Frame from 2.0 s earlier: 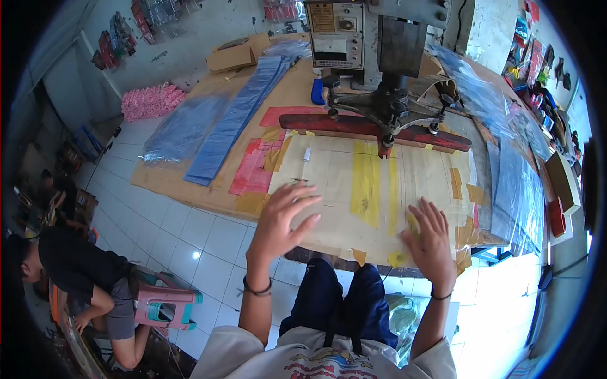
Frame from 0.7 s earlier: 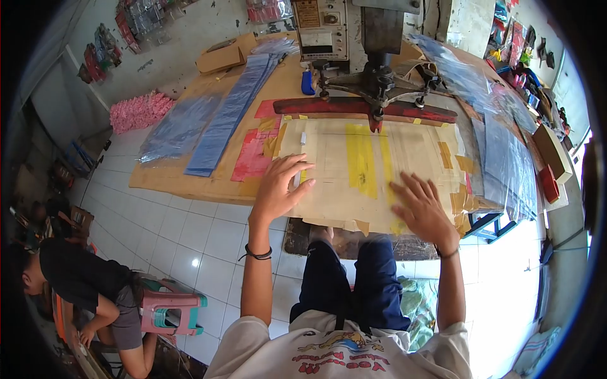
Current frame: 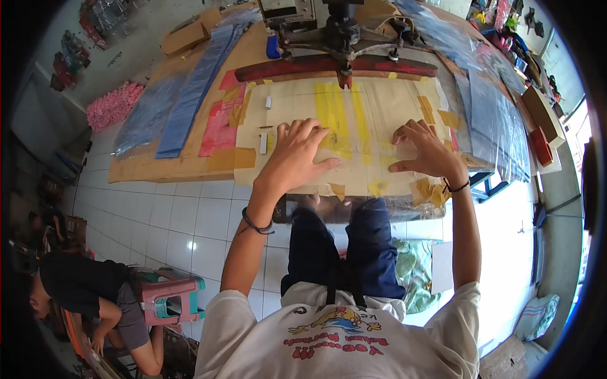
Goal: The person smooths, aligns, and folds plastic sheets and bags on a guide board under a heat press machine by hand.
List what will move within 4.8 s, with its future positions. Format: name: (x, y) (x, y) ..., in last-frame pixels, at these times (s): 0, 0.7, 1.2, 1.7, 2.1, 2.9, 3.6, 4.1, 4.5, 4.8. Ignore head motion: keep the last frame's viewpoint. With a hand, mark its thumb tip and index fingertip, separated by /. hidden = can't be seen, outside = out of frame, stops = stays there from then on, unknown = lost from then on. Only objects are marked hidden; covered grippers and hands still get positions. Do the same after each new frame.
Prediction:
clear plastic bag: (353, 156) (352, 146) (321, 142) (331, 204) (95, 132) (147, 115) (156, 105) hidden hidden hidden
left hand: (336, 160)/(327, 129) (286, 153)/(281, 112) (199, 164)/(177, 108) (267, 195)/(271, 195) (57, 106)/(56, 103) (140, 138)/(144, 135) (127, 129)/(131, 115) (443, 163)/(457, 165) (479, 142)/(478, 123) (476, 138)/(476, 134)
right hand: (394, 169)/(397, 142) (418, 137)/(416, 100) (402, 109)/(406, 86) (380, 163)/(385, 150) (460, 157)/(461, 158) (475, 135)/(487, 129) (485, 140)/(491, 132) (488, 150)/(486, 148) (488, 139)/(487, 145) (489, 115)/(486, 118)

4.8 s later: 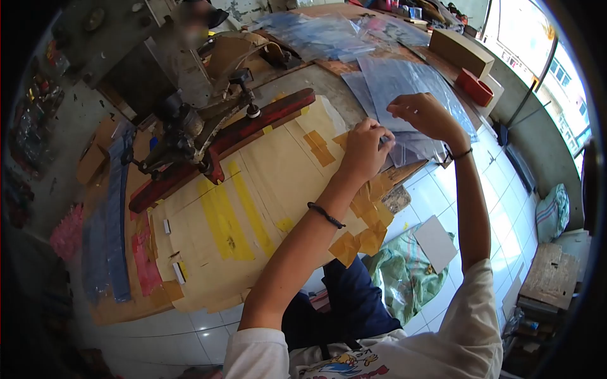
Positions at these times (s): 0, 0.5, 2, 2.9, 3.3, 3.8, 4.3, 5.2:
left hand: (392, 142)/(389, 139) (369, 125)/(372, 120) (386, 125)/(379, 111) (384, 130)/(385, 113) (384, 130)/(385, 115) (375, 120)/(374, 114) (382, 116)/(382, 116) (383, 117)/(385, 119)
right hand: (394, 111)/(393, 112) (398, 172)/(390, 152) (386, 120)/(382, 116) (387, 122)/(385, 118) (386, 123)/(384, 119) (375, 132)/(378, 117) (393, 135)/(393, 130) (391, 139)/(389, 135)

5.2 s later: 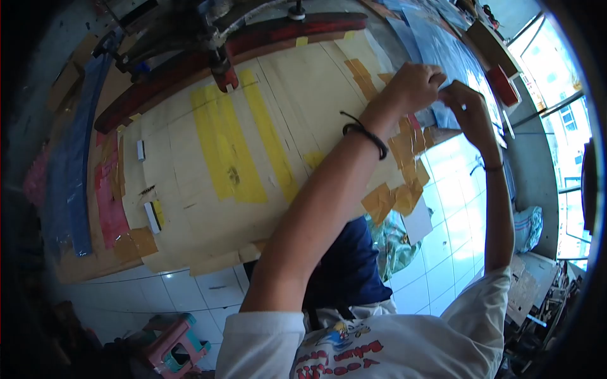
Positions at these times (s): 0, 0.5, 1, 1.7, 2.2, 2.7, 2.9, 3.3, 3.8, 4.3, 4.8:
clear plastic bag: (444, 64) (460, 76) (469, 73) (466, 69) (464, 67) (464, 67) (464, 67) (466, 69) stops
left hand: (446, 73)/(442, 75) (452, 76)/(442, 73) (452, 92)/(438, 78) (446, 79)/(440, 64) (446, 81)/(443, 67) (443, 84)/(442, 69) (442, 84)/(440, 69) (446, 86)/(439, 72) (444, 87)/(438, 73) (442, 87)/(436, 73) (436, 79)/(436, 72)
right hand: (443, 97)/(441, 93) (451, 95)/(450, 91) (448, 98)/(447, 84) (447, 79)/(440, 70) (447, 77)/(440, 72) (446, 81)/(439, 74) (446, 81)/(438, 75) (445, 80)/(436, 76) stops

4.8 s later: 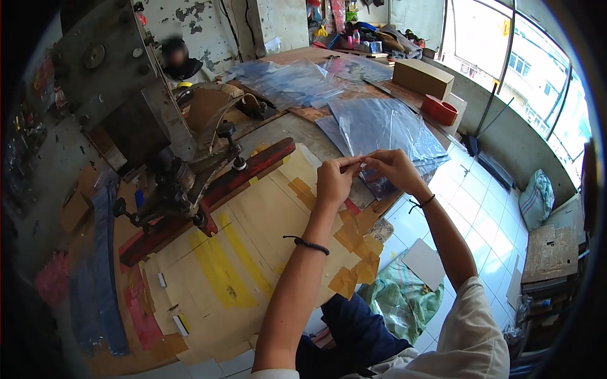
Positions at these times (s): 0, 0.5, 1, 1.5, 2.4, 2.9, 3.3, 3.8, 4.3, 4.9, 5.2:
clear plastic bag: (383, 135) (383, 134) (384, 136) (385, 135) (384, 136) (383, 137) (384, 137) (384, 139) (425, 149) (441, 160) (433, 206)
left hand: (360, 162)/(360, 155) (362, 162)/(360, 156) (363, 163)/(360, 156) (366, 165)/(362, 158) (364, 165)/(359, 156) (364, 165)/(360, 155) (367, 163)/(364, 156) (351, 157)/(349, 163) (334, 156)/(333, 160) (354, 162)/(343, 167) (324, 251)/(348, 222)
right hand: (368, 161)/(363, 162) (367, 161)/(363, 162) (366, 164)/(365, 162) (368, 164)/(366, 161) (367, 162)/(364, 159) (366, 161)/(364, 161) (367, 160)/(365, 159) (383, 146)/(377, 147) (557, 178)/(554, 170) (563, 146)/(560, 137) (422, 273)/(418, 257)

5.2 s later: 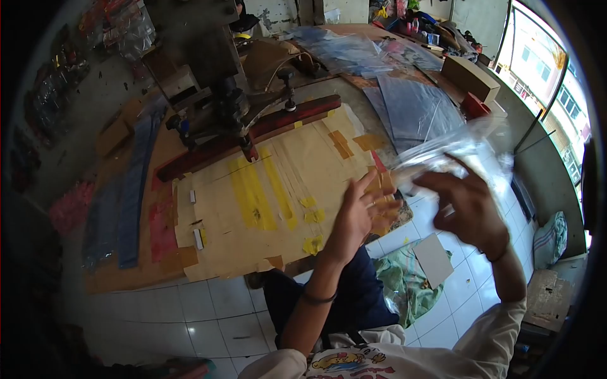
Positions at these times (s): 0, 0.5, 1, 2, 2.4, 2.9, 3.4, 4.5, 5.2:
clear plastic bag: (446, 166) (306, 250) (255, 249) (250, 210) (252, 214) (261, 210) stops
left hand: (351, 180)/(374, 171) (276, 278)/(283, 262) (209, 267)/(205, 257) (222, 209)/(210, 187) (221, 203)/(208, 182) (220, 201)/(207, 183) (210, 203)/(201, 186) stops
right hand: (426, 218)/(426, 199) (321, 248)/(310, 219) (301, 213)/(292, 186) (266, 193)/(264, 172) (266, 187)/(265, 166) (292, 165)/(290, 146) stops

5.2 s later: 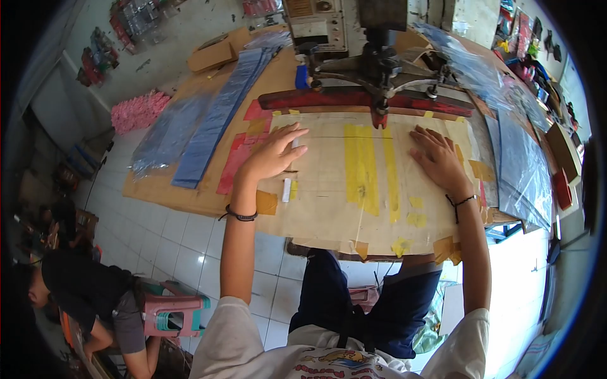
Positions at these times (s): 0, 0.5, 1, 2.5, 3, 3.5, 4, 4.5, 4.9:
left hand: (308, 155)/(306, 130) (304, 183)/(311, 140) (308, 174)/(310, 138) (309, 152)/(310, 149) (309, 152)/(310, 148) (289, 188)/(292, 173) (293, 199)/(291, 190) (295, 203)/(291, 194) (295, 204)/(293, 194)
right hand: (414, 152)/(415, 134) (415, 152)/(415, 134) (415, 151)/(415, 133) (416, 154)/(415, 150) (417, 154)/(414, 150) (437, 209)/(435, 189) (437, 220)/(443, 200) (447, 208)/(443, 207) (445, 210)/(442, 208)

